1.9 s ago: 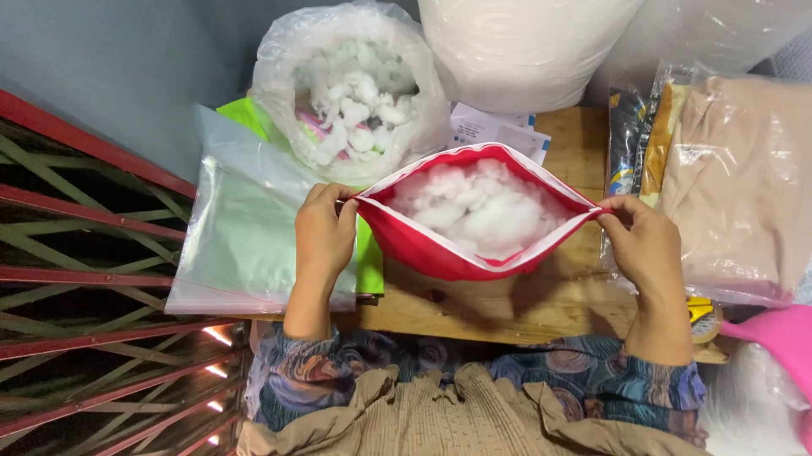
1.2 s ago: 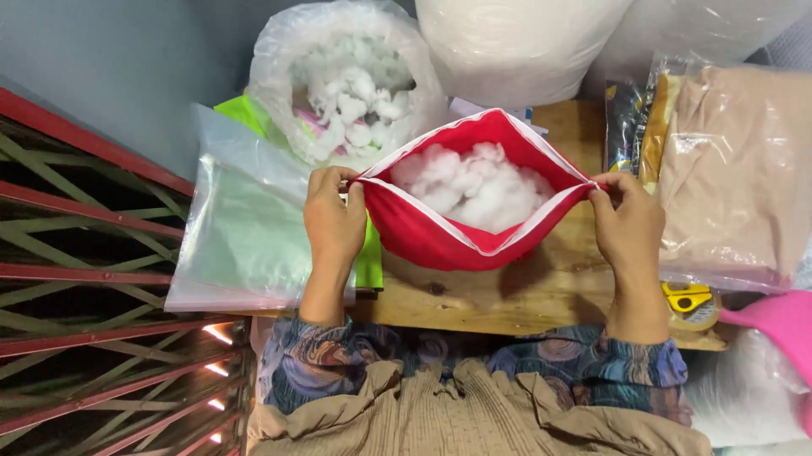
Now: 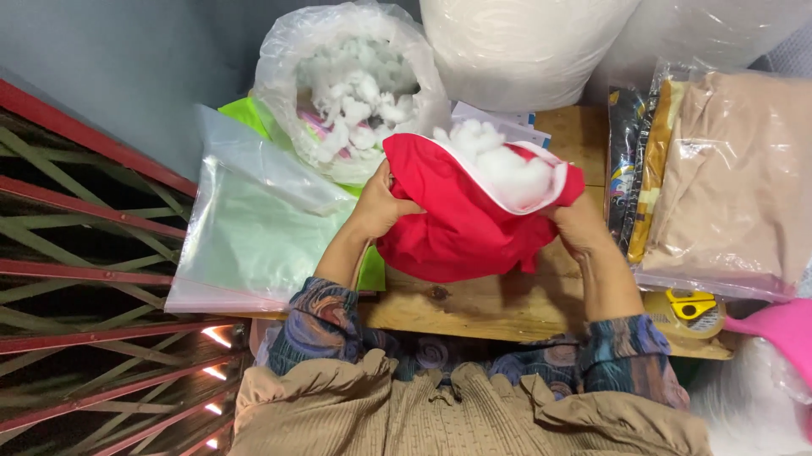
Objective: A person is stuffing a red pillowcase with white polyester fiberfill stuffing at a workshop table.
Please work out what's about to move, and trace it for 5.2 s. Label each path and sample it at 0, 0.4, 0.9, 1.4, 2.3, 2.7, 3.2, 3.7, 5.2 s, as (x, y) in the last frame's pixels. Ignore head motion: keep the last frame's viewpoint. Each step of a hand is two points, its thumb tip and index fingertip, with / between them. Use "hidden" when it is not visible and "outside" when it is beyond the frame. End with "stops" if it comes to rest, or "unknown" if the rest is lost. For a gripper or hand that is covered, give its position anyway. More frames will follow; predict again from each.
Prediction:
red pillowcase: (475, 213) (504, 201) (513, 213) (487, 201) (496, 186) (488, 205) (472, 214) (474, 202) (466, 208)
left hand: (434, 216)/(418, 167) (429, 214)/(421, 172) (432, 200)/(432, 178) (377, 167)/(376, 163) (351, 167)/(347, 152) (386, 190)/(402, 184) (392, 215)/(436, 201) (376, 179)/(379, 172) (438, 217)/(438, 199)
right hand: (499, 202)/(525, 153) (524, 205)/(547, 160) (543, 208)/(564, 171) (561, 205)/(578, 172) (575, 194)/(581, 173) (593, 186)/(613, 154) (545, 206)/(543, 194) (619, 174)/(620, 159) (507, 218)/(503, 192)

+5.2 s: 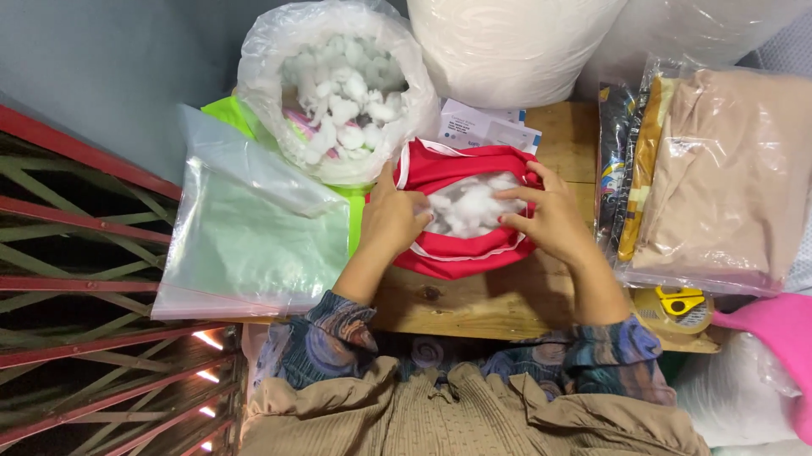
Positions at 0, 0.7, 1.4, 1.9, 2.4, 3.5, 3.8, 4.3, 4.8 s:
red pillowcase: (459, 209) (464, 226) (466, 230) (467, 227) (471, 230) (465, 232) stops
left hand: (430, 219)/(430, 200) (412, 239)/(410, 190) (446, 255)/(431, 205) (444, 248)/(424, 196) (418, 266)/(416, 239) (438, 223)/(447, 205) (470, 273)/(443, 201) (443, 262)/(428, 207) (468, 250)/(462, 202)
right hand: (501, 219)/(496, 193) (510, 196)/(510, 205) (466, 242)/(477, 194) (484, 245)/(496, 189) (471, 241)/(466, 227) (526, 193)/(524, 178) (493, 226)/(492, 194) (473, 235)/(477, 206) (464, 226)/(460, 191)

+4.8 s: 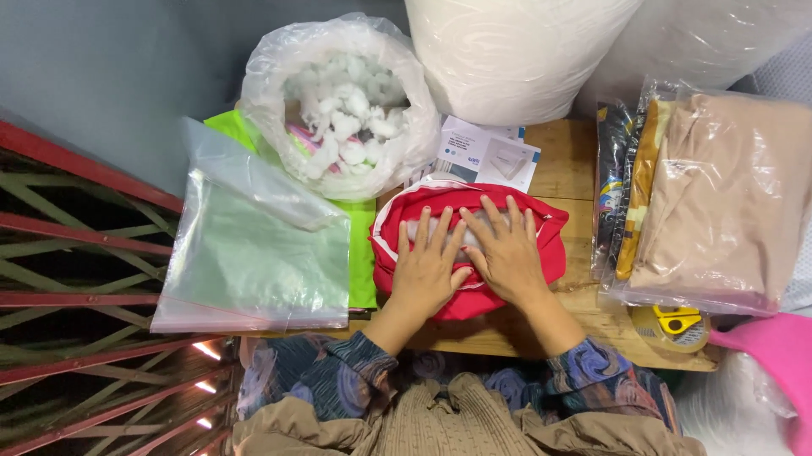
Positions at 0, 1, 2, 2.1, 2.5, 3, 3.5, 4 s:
handful of white fiberfill: hidden (345, 105) (352, 108) (354, 106) (367, 110) (338, 124) (404, 139) (481, 206)
left hand: (469, 270)/(463, 223) (348, 125)/(323, 100) (336, 96)/(341, 101) (337, 111)/(337, 104) (338, 113)/(347, 95) (347, 145)/(337, 137) (412, 157)/(418, 144) (427, 214)/(420, 185)
right hand: (465, 247)/(462, 212) (372, 140)/(367, 108) (347, 96)/(353, 98) (361, 107)/(364, 99) (378, 140)/(374, 94) (339, 170)/(338, 147) (410, 176)/(415, 151) (507, 208)/(521, 174)

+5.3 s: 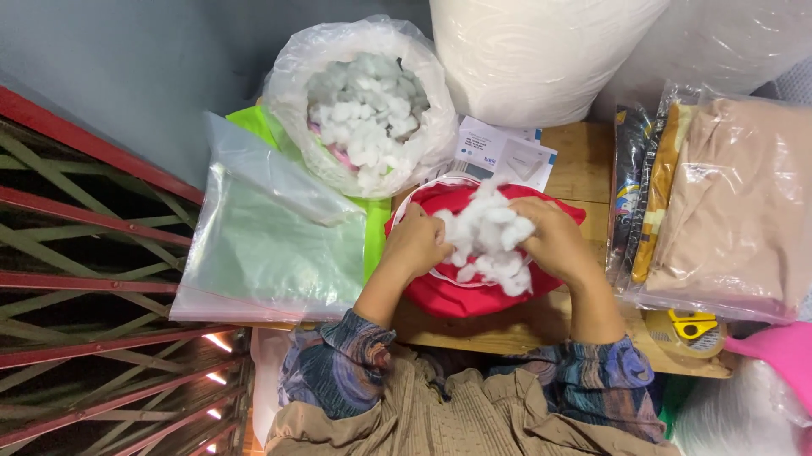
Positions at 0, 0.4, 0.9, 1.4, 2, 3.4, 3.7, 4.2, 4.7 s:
handful of white fiberfill: (487, 232) (487, 244) (477, 245) (493, 233) (489, 248) (489, 242) (494, 243) (488, 237) (453, 240)
left hand: (449, 250)/(436, 247) (458, 242)/(473, 231) (446, 239)/(462, 238) (429, 224)/(442, 217) (479, 260)/(480, 226) (473, 235)/(473, 191) (494, 282)/(494, 209) (443, 193)/(440, 180) (416, 186)/(381, 142)
right hand: (514, 238)/(501, 220) (510, 240)/(489, 222) (458, 272)/(467, 218) (525, 229)/(524, 214) (499, 306)/(488, 223) (505, 234)/(505, 202) (501, 223)/(498, 199) (510, 217)/(517, 193) (422, 157)/(415, 135)

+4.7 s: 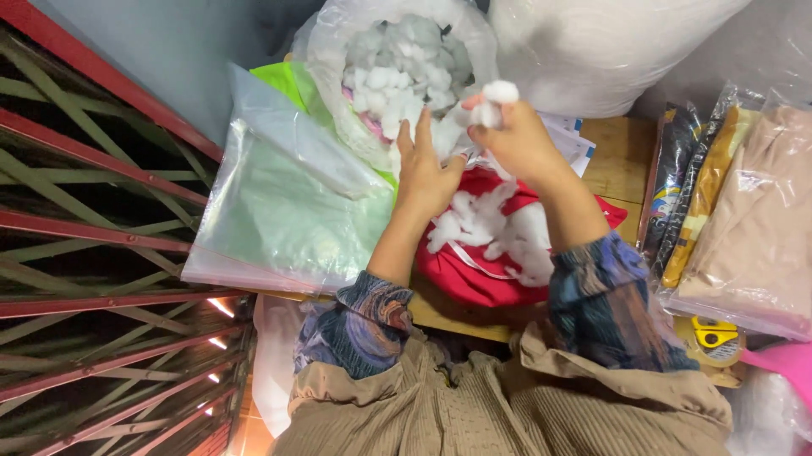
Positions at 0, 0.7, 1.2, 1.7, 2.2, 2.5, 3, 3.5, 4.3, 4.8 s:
red pillowcase: (501, 238) (518, 239) (519, 237) (517, 239) (519, 236) (516, 236) (516, 236) (515, 236) stops
handful of white fiberfill: (492, 225) (508, 234) (525, 233) (536, 236) (544, 230) (537, 229) (537, 229) (541, 228) (510, 231) (506, 219)
left hand: (460, 164)/(426, 113) (477, 265)/(489, 213) (486, 235)/(514, 218) (508, 282)/(523, 216) (507, 243)/(525, 212) (517, 272)/(526, 263) (486, 324)/(488, 328) (531, 277)/(533, 271) (477, 224)/(482, 223) (491, 243)/(500, 236)
right hand: (470, 134)/(465, 109) (527, 278)/(505, 233) (549, 230)/(538, 201) (566, 263)/(565, 225) (512, 298)/(510, 289) (494, 325)/(496, 323) (513, 327)/(512, 324) (566, 289)/(567, 279) (537, 240)/(530, 236) (539, 225)/(523, 179)

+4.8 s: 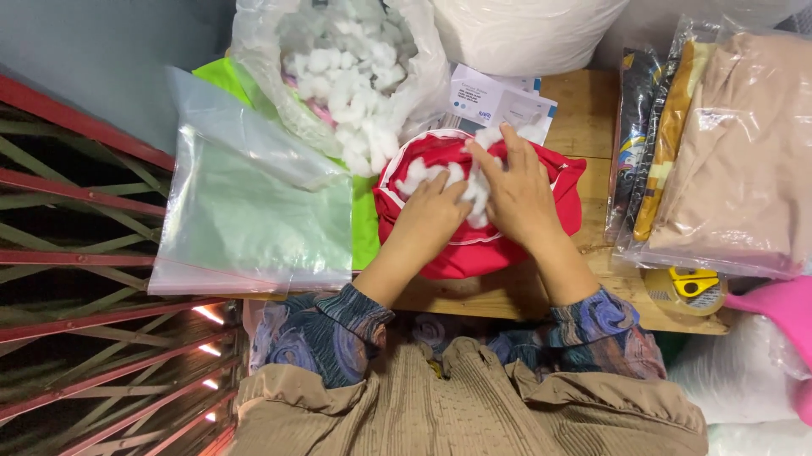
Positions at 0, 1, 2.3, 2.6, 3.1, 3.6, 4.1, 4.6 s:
handful of white fiberfill: (464, 190) (471, 199) (477, 203) (477, 204) (475, 210) (488, 200) (489, 196) (466, 205)
left hand: (456, 218)/(465, 208) (451, 219)/(457, 179) (444, 225)/(441, 172) (459, 225)/(460, 191) (448, 221)/(448, 205) (491, 244)/(509, 218) (477, 219)/(481, 197) (446, 214)/(452, 187)
right hand: (499, 192)/(474, 146) (491, 219)/(482, 186) (507, 233)/(508, 174) (486, 228)/(481, 193) (498, 216)/(496, 199) (531, 240)/(537, 193) (538, 199)/(531, 194) (483, 211)/(473, 194)

